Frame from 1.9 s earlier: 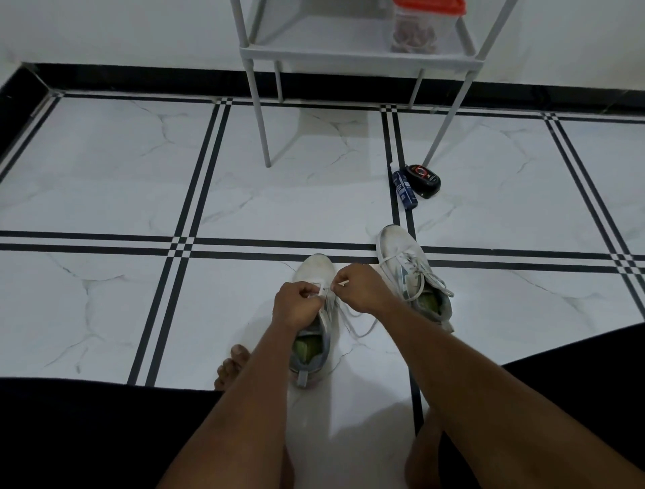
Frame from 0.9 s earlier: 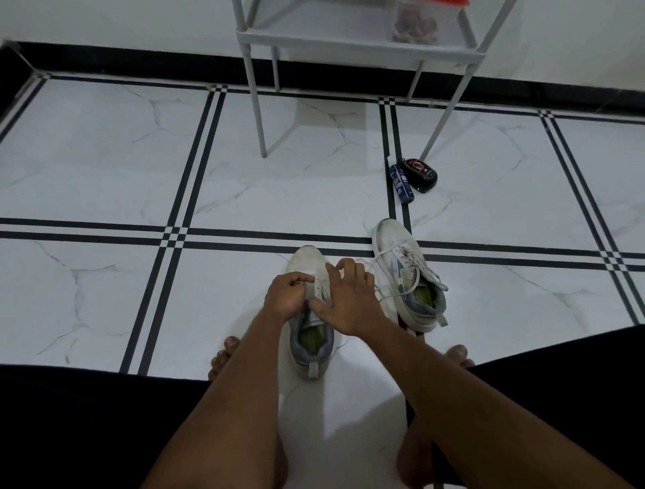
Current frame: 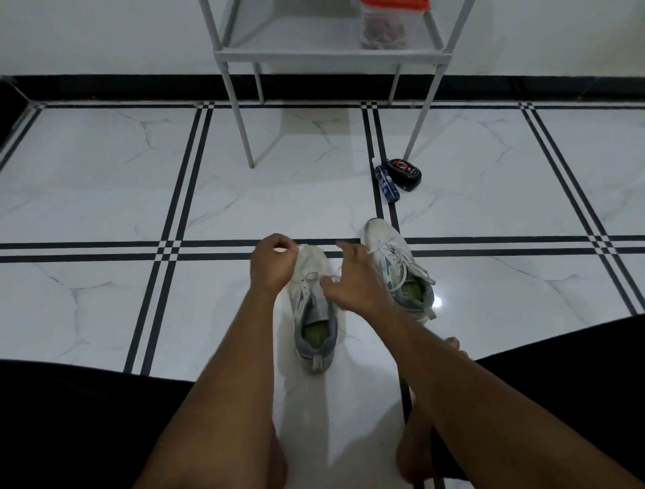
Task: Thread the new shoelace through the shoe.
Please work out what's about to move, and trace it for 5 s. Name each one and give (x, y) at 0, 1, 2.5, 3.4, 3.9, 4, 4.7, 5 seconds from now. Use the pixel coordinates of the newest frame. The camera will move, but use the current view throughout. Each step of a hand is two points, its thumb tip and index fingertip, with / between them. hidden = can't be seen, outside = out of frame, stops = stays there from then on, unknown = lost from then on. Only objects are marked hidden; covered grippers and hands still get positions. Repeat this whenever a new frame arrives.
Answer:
white sneaker with green insole: (314, 308) (311, 307) (319, 308) (325, 300) (327, 299) stops
white shoelace: (301, 274) (307, 282) (310, 276) (317, 283) (318, 281) (319, 281) (302, 275) (298, 274)
left hand: (289, 249)/(294, 249) (294, 291)/(302, 287) (280, 249)/(287, 252) (306, 280)/(303, 285) (314, 277)/(306, 284) (310, 279)/(306, 284) (258, 255)/(264, 256) (246, 251)/(237, 248)
right hand: (322, 279)/(339, 251) (312, 280)/(314, 287) (310, 321)/(331, 300) (317, 314)/(330, 290) stops

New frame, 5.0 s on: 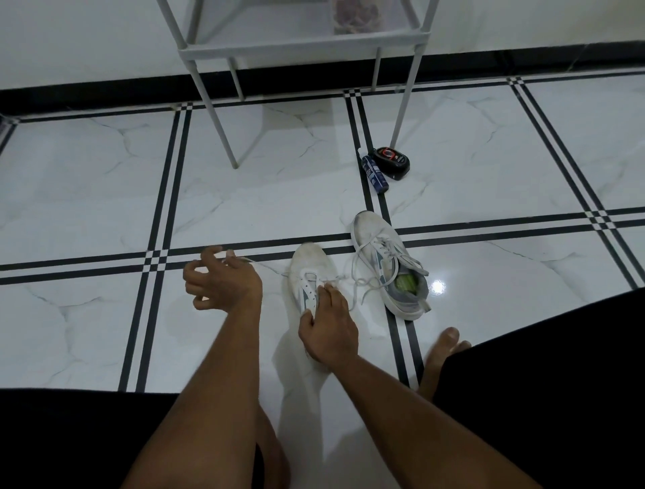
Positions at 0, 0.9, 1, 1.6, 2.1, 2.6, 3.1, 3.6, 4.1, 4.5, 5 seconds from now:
white sneaker with green insole: (313, 302) (307, 300) (306, 300) (305, 302) (305, 322) stops
white shoelace: (287, 275) (296, 279) (296, 279) (303, 277) (310, 265) (287, 211) (269, 153) (277, 107) (289, 81) (289, 91) (291, 92)
left hand: (231, 255)/(222, 254) (281, 270)/(290, 285) (275, 271)/(287, 285) (296, 268)/(294, 280) (288, 257)/(299, 268) (275, 135)/(291, 147) outside outside outside outside outside
right hand: (307, 312)/(321, 288) (306, 307)/(326, 283) (305, 307)/(325, 283) (311, 278)/(316, 289) (321, 230)/(316, 243) (332, 128)/(320, 148) outside outside outside outside outside

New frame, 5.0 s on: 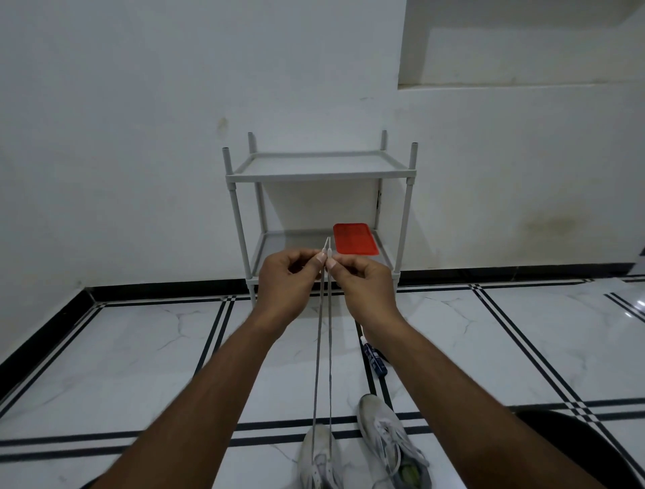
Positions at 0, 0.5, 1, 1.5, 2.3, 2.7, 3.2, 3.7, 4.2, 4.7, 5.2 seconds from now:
white sneaker with green insole: (321, 464) (321, 464) (321, 464) (321, 464) (318, 483) (317, 483) (320, 484) (313, 482) (327, 482) (336, 468) (341, 461)
white shoelace: (324, 348) (324, 347) (310, 359) (317, 450) (315, 470) (318, 470) (319, 469) (304, 458) (306, 464) (316, 458) (319, 455)
left hand: (321, 253)/(325, 249) (320, 253)/(325, 251) (302, 268)/(305, 273) (305, 427)/(299, 437) outside/(310, 482) (311, 487)/(316, 483) (314, 487)/(317, 485) (271, 435)/(278, 433) (282, 452)/(288, 455) (307, 465)/(303, 468) (313, 469)/(313, 472)
right hand: (331, 257)/(327, 255) (330, 257)/(326, 255) (348, 263)/(345, 285) (335, 401)/(330, 409) (329, 478)/(328, 484) (328, 477)/(327, 482) (324, 473)/(322, 475) outside/(344, 486) outside outside outside

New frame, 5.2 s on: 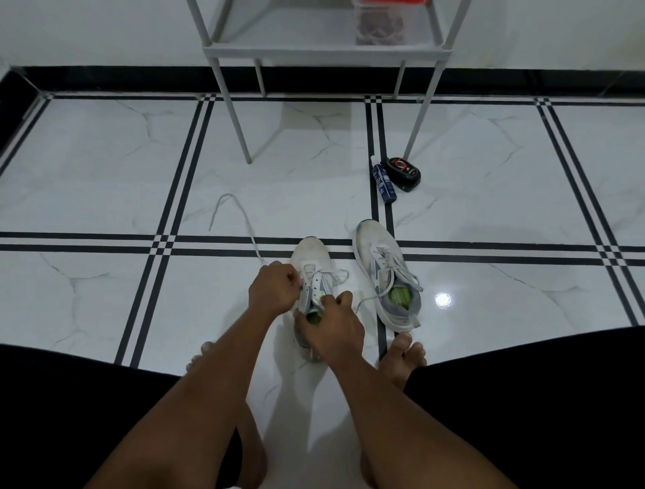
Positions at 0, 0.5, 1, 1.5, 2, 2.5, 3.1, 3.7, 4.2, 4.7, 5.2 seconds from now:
white shoelace: (305, 272) (306, 274) (291, 273) (294, 280) (316, 271) (323, 267) (317, 272) (306, 270) (306, 272) (312, 269) (311, 265)
left hand: (297, 283)/(298, 286) (297, 274)/(299, 282) (270, 269)/(260, 257) (277, 268)/(274, 288) (323, 281)/(324, 283) (326, 278)/(330, 284) (316, 280)/(316, 270) (304, 297)/(305, 309) (307, 298)/(298, 287) stops
right hand: (298, 311)/(323, 302) (298, 311)/(323, 304) (303, 305)/(323, 306) (320, 296)/(326, 295) (339, 288)/(334, 298) (345, 287)/(340, 295) (332, 282)/(329, 294) (324, 265)/(318, 270) (316, 263)/(323, 287) (366, 235)/(362, 259) (317, 247)/(314, 247)

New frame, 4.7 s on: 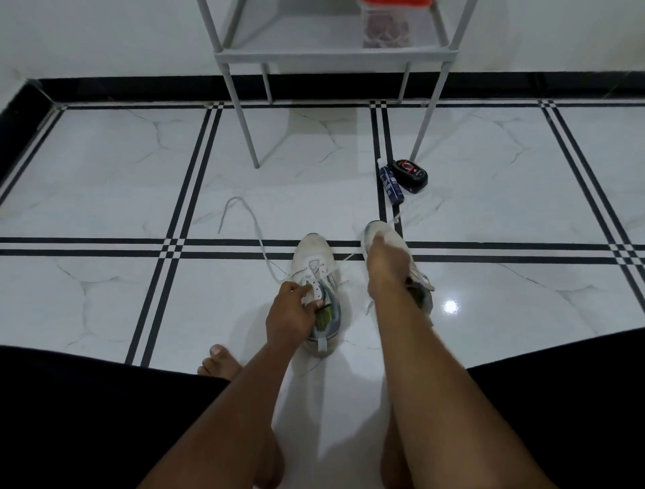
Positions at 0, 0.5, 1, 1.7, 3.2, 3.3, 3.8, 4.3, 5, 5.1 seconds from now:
white sneaker with green insole: (316, 293) (314, 291) (315, 301) (317, 309) (309, 296) (309, 296) (310, 297) (311, 297) (311, 292) (312, 289)
white shoelace: (322, 269) (321, 265) (331, 228) (340, 242) (306, 272) (306, 272) (306, 272) (308, 273) (306, 271) (302, 266)
left hand: (320, 297)/(309, 286) (317, 296)/(306, 285) (317, 285)/(304, 294) (347, 213)/(348, 246) (293, 300)/(300, 290) (293, 300)/(299, 290) (295, 298)/(302, 290) (292, 295)/(306, 291) (290, 272)/(293, 278) (280, 253)/(287, 260)
right hand: (376, 235)/(372, 259) (327, 246)/(324, 246) (336, 162)/(329, 171) (344, 196)/(332, 213) (309, 283)/(310, 288) (309, 283)/(310, 287) (308, 285)/(316, 282) (307, 290)/(314, 285) (292, 313)/(335, 285) (295, 315)/(337, 289)

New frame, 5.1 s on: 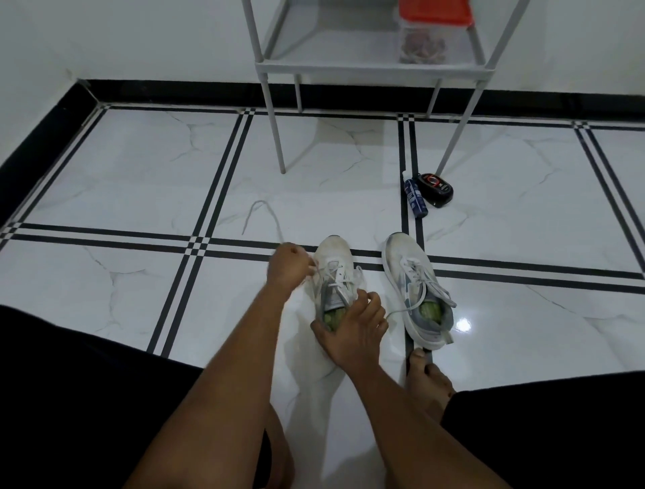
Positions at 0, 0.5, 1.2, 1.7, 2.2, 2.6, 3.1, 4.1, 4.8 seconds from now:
white shoelace: (324, 272) (324, 273) (327, 275) (320, 275) (333, 272) (335, 271) (334, 276) (343, 274) (343, 272)
left hand: (304, 258)/(311, 265) (290, 245)/(293, 253) (328, 286)/(324, 292) (294, 277)/(288, 273) (326, 275)/(328, 272) (342, 288)/(338, 292) (338, 288)/(331, 297) (333, 302)/(328, 292) (324, 307)/(306, 296)
right hand: (314, 321)/(357, 298) (316, 319)/(349, 302) (317, 319)/(346, 308) (327, 306)/(348, 306) (353, 293)/(352, 297) (351, 292)/(344, 301) (348, 298)/(348, 306) (361, 248)/(355, 254) (356, 239)/(353, 244)

